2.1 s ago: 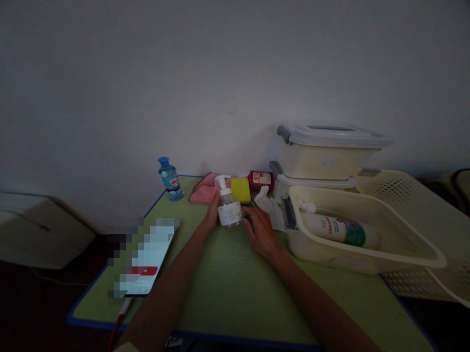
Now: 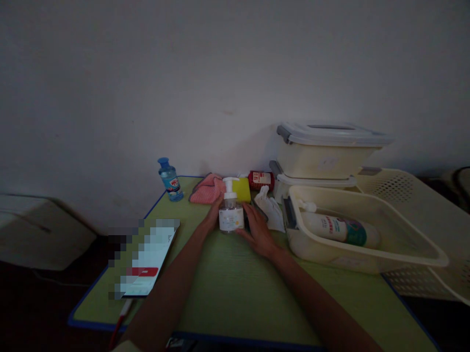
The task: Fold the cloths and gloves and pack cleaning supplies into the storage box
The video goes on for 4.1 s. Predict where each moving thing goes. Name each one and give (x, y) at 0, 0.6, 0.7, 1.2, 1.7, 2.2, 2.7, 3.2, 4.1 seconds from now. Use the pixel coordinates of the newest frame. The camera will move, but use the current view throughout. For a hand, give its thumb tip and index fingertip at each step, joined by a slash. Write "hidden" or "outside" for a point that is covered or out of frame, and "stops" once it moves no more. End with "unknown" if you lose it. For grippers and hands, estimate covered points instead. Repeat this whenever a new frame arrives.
clear foam pump bottle: (231, 213) (235, 220) (237, 221) (244, 210) (236, 200) (229, 199) (249, 184) (325, 188) (343, 209)
left hand: (223, 190)/(237, 196) (232, 196)/(238, 199) (233, 196)/(241, 201) unknown
right hand: (235, 230)/(240, 203) (235, 240)/(240, 204) (236, 237)/(242, 205) (239, 230)/(253, 198) (234, 231)/(247, 198) (227, 227)/(243, 191) (253, 218)/(265, 174) (311, 222)/(345, 163) (349, 223)/(344, 193)

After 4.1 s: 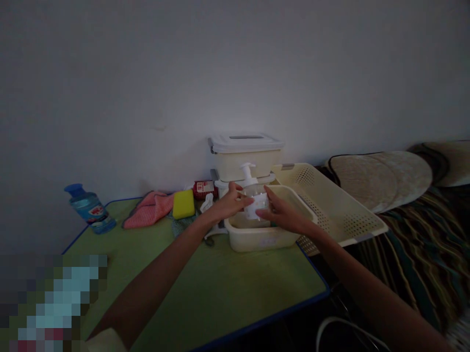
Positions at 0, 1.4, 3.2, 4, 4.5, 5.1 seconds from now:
clear foam pump bottle: (255, 199) (262, 220) (268, 222) stops
left hand: (255, 199)/(243, 189) (241, 228)/(250, 217) (244, 228)/(253, 221) (187, 217)/(187, 205) (185, 222)/(186, 208) (184, 223)/(185, 208)
right hand: (256, 210)/(255, 186) (274, 225)/(263, 214) (265, 213)/(266, 222) (264, 210)/(265, 218) (270, 196)/(270, 199) (206, 263)/(198, 262)

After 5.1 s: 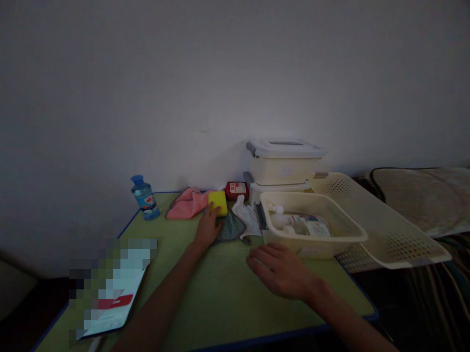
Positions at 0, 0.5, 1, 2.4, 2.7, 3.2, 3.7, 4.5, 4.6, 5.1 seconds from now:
white box lid with grey handle: (286, 145) (286, 145) (286, 145) (287, 145) (286, 145) (300, 134) (320, 161) (308, 208) (309, 210) (309, 213)
left hand: (219, 221)/(220, 207) (210, 222)/(217, 207) (202, 222)/(212, 208) (272, 152)/(260, 139) (273, 152)/(262, 143) (279, 147)/(270, 134) (289, 184)/(280, 163) (279, 228)/(272, 211) (280, 230)/(273, 213) (281, 234)/(274, 218)
right hand: (256, 262)/(246, 261) (223, 268)/(222, 246) (223, 266)/(220, 249) (320, 154)/(323, 145) (317, 154)/(319, 146) (333, 147)/(342, 134) (364, 188)/(378, 171) (353, 234)/(359, 220) (353, 236)/(360, 221) (354, 241)/(359, 226)

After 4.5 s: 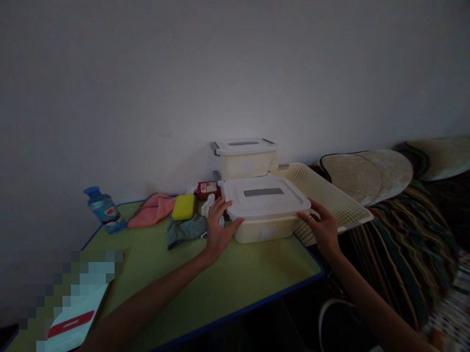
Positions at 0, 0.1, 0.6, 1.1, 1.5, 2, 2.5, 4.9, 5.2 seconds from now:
white box lid with grey handle: (264, 195) (266, 196) (266, 199) (265, 200) (265, 199) (265, 200) (265, 201) (264, 211) (264, 211)
shallow cream lidded storage box: (222, 184) (222, 184) (222, 184) (222, 184) (222, 184) (222, 184) (222, 184) (245, 181) (245, 181)
left hand: (240, 215)/(232, 202) (241, 216)/(234, 203) (242, 220)/(235, 208) (230, 210)/(228, 198) (234, 200)/(222, 187) (236, 202)/(221, 188) (236, 203)/(216, 183) (231, 178)/(216, 169) (233, 178)/(222, 169)
right hand: (298, 210)/(304, 198) (299, 211)/(305, 199) (300, 216)/(306, 203) (309, 207)/(308, 201) (295, 194)/(294, 189) (293, 198)/(292, 184) (292, 198)/(292, 181) (269, 174)/(268, 166) (264, 174)/(262, 172)

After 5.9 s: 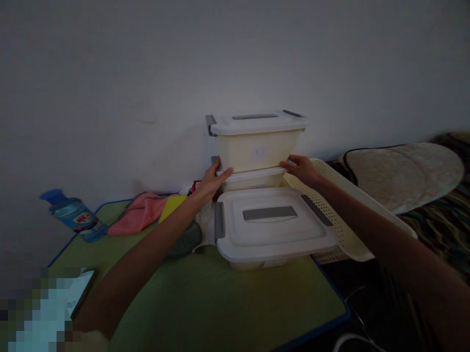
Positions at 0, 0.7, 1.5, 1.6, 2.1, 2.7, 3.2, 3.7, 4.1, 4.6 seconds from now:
shallow cream storage box: (270, 253) (270, 253) (270, 253) (270, 253) (272, 257) (264, 233) (256, 215) (250, 196) (251, 195) (249, 200)
white box lid with grey handle: (270, 217) (270, 217) (270, 217) (270, 217) (271, 224) (264, 208) (258, 194) (252, 184) stops
deep cream lidded storage box: (256, 143) (294, 80) (341, 125) (342, 135) (319, 123) (288, 114) (269, 110) (259, 108) stops
shallow cream lidded storage box: (252, 180) (280, 185) hidden hidden hidden (280, 228) (263, 189) (254, 162) (254, 159) (252, 163)
left hand: (234, 167)/(226, 156) (237, 134)/(237, 126) (250, 184)/(246, 167) (250, 187)/(246, 166) (247, 181)/(244, 162) (242, 160)/(239, 146) (237, 148)/(236, 137) unknown
right hand: (280, 162)/(278, 165) (324, 133)/(325, 141) (366, 181)/(357, 192) (366, 186)/(353, 191) (349, 171)/(349, 177) (318, 152)/(319, 161) (300, 138)/(302, 145) (290, 130)/(291, 139) (289, 129)/(290, 139) (288, 130)/(294, 140)

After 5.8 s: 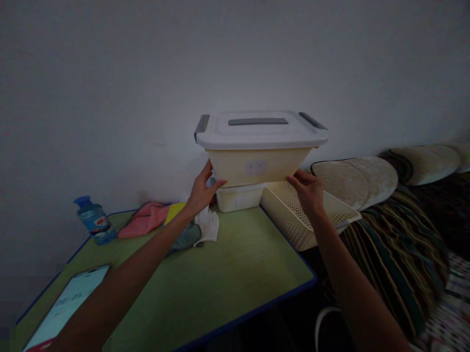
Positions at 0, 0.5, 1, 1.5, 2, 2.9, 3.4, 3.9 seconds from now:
deep cream lidded storage box: (259, 147) (250, 202) (256, 221) (251, 223) stops
left hand: (227, 179)/(219, 157) (223, 232)/(219, 221) (227, 249)/(223, 234) (221, 251)/(220, 233) (209, 227)/(212, 218) (221, 209)/(215, 192) (219, 207)/(214, 192) (215, 208)/(212, 191)
right hand: (285, 175)/(285, 166) (278, 229)/(282, 214) (278, 248)/(279, 237) (272, 250)/(272, 238) (284, 228)/(280, 225) (279, 207)/(274, 192) (282, 205)/(276, 196) (282, 206)/(278, 196)

